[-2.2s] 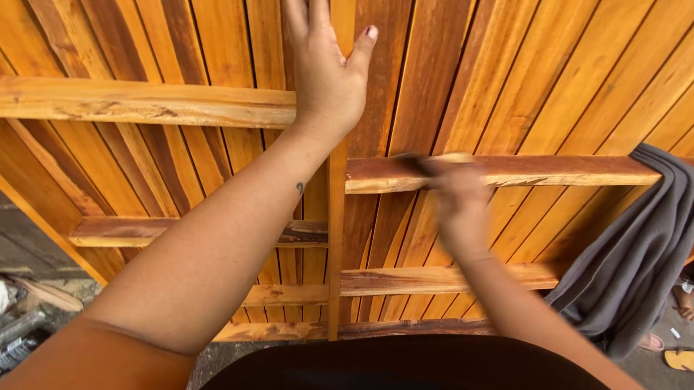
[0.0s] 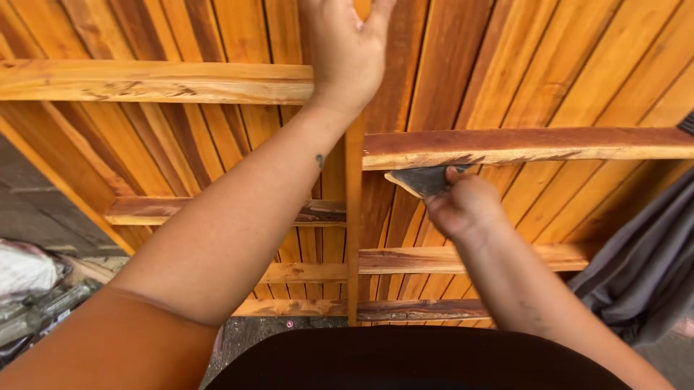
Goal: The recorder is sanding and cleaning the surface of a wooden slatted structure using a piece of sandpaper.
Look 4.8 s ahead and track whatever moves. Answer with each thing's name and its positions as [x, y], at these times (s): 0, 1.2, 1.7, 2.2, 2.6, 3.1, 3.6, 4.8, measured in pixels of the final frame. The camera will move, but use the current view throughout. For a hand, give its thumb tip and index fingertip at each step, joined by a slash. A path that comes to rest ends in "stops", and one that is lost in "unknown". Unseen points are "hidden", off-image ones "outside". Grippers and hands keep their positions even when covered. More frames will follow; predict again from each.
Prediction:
dark gray folded sandpaper: [425, 180] [583, 159] [608, 133] [607, 124] [394, 139] [229, 56] [187, 179] [248, 208]
right hand: [459, 164]/[452, 160] [524, 157]/[521, 150] [615, 138]/[599, 129] [584, 135]/[573, 114] [412, 144]/[398, 138] [265, 89]/[239, 60] [205, 180]/[185, 164] [248, 225]/[233, 209]

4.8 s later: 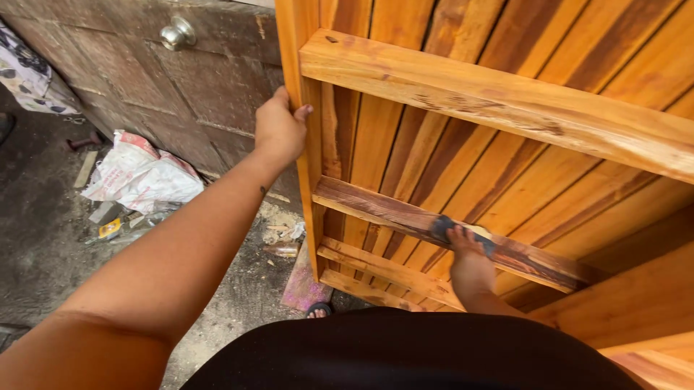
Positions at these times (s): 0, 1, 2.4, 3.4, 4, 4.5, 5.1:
dark gray folded sandpaper: [462, 234] [454, 232] [460, 225] [362, 200] [302, 206] [250, 9] outside
left hand: [311, 108]/[302, 99] [321, 121]/[309, 118] [326, 112]/[310, 109] [328, 115]/[313, 114] [299, 155]/[302, 141] [245, 31]/[251, 8] [273, 12]/[311, 4]
right hand: [458, 254]/[444, 229] [441, 244]/[429, 227] [469, 250]/[457, 223] [385, 218]/[369, 202] [312, 201]/[310, 199] outside outside

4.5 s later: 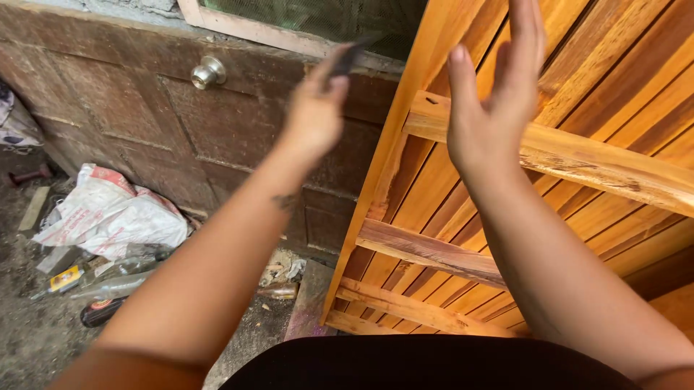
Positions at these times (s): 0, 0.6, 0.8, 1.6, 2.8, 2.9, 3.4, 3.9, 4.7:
dark gray folded sandpaper: [347, 60] [383, 55] [355, 168] [392, 31] [348, 165] [351, 157] [343, 192] [346, 209] [364, 159]
left hand: [343, 81]/[342, 57] [373, 67]/[394, 59] [356, 149]/[363, 154] [376, 31]/[391, 48] [357, 135]/[359, 145] [359, 133]/[354, 144] [350, 170]/[346, 182] [348, 194]/[342, 211] [355, 148]/[363, 158]
right hand: [443, 62]/[481, 14] [395, 59]/[442, 6] [399, 59]/[450, 2] [453, 76]/[442, 65] [426, 111]/[427, 99] [433, 103]/[430, 96] [441, 102]/[436, 103] [446, 98]/[439, 102] [441, 81]/[436, 91]

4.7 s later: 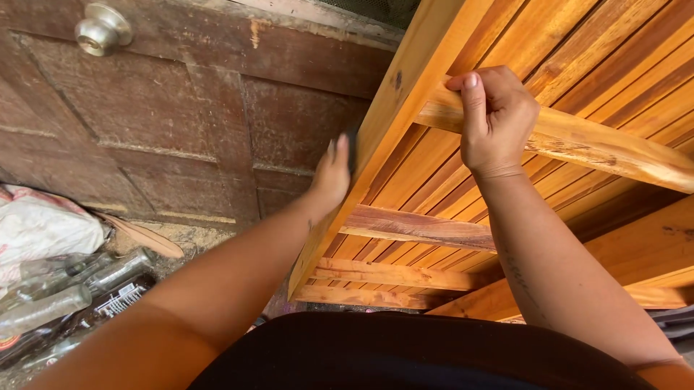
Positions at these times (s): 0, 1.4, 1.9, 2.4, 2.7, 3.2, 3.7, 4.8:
dark gray folded sandpaper: [348, 149] [422, 49] [392, 61] [526, 119] [490, 103] [536, 123] [509, 118] [476, 113]
left hand: [341, 140]/[342, 147] [405, 81]/[417, 63] [396, 69]/[398, 95] [542, 91]/[502, 100] outside outside [459, 4]/outside [458, 15]/outside
right hand: [472, 73]/[457, 82] [487, 82]/[469, 91] [494, 84]/[474, 95] [525, 138]/[541, 84] [521, 114]/[497, 89] [536, 142]/[518, 116] [520, 135]/[496, 115] [482, 134]/[474, 114]

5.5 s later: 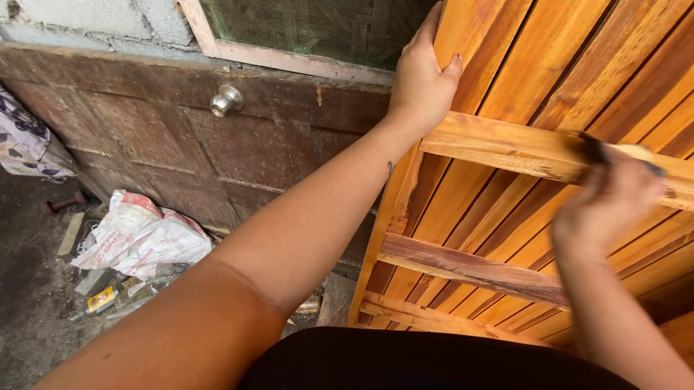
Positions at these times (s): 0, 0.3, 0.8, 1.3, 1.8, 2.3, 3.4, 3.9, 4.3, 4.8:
dark gray folded sandpaper: [613, 155] [537, 138] [610, 150] [619, 150] [634, 151] [666, 158] [675, 149] hidden hidden hidden
left hand: [458, 54]/[441, 1] [461, 52]/outside [459, 51]/outside [460, 52]/[445, 7] [457, 47]/outside [458, 49]/outside [451, 51]/outside [456, 43]/outside [457, 39]/outside [456, 38]/outside
right hand: [580, 157]/[577, 143] [536, 161]/[520, 141] [594, 172]/[580, 161] [585, 156]/[577, 140] [588, 153]/[575, 137] [631, 165]/[623, 148] [674, 165]/[671, 163] unknown

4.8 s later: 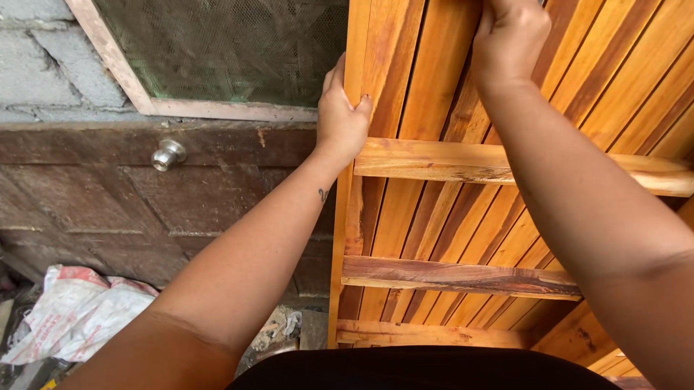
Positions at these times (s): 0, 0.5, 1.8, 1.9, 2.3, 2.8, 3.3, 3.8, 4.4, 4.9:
dark gray folded sandpaper: hidden [464, 52] [487, 27] [489, 25] [539, 1] [530, 54] [552, 66] [598, 80] [678, 27] outside
left hand: [365, 93]/[347, 49] [362, 96]/[347, 53] [373, 89]/[364, 67] [371, 88]/[363, 64] [366, 91]/[354, 58] [359, 98]/[343, 58] [358, 90]/[347, 59] [360, 89]/[353, 72] [365, 85]/[356, 70] [369, 82]/[363, 70]
right hand: [500, 7]/[491, 4] [477, 50]/[453, 46] [517, 26]/[472, 27] [534, 31]/[488, 28] [562, 45]/[517, 29] [543, 73]/[539, 39] [574, 74]/[554, 47] [624, 65]/[601, 48] [679, 38]/[671, 9] [693, 38]/[692, 10]

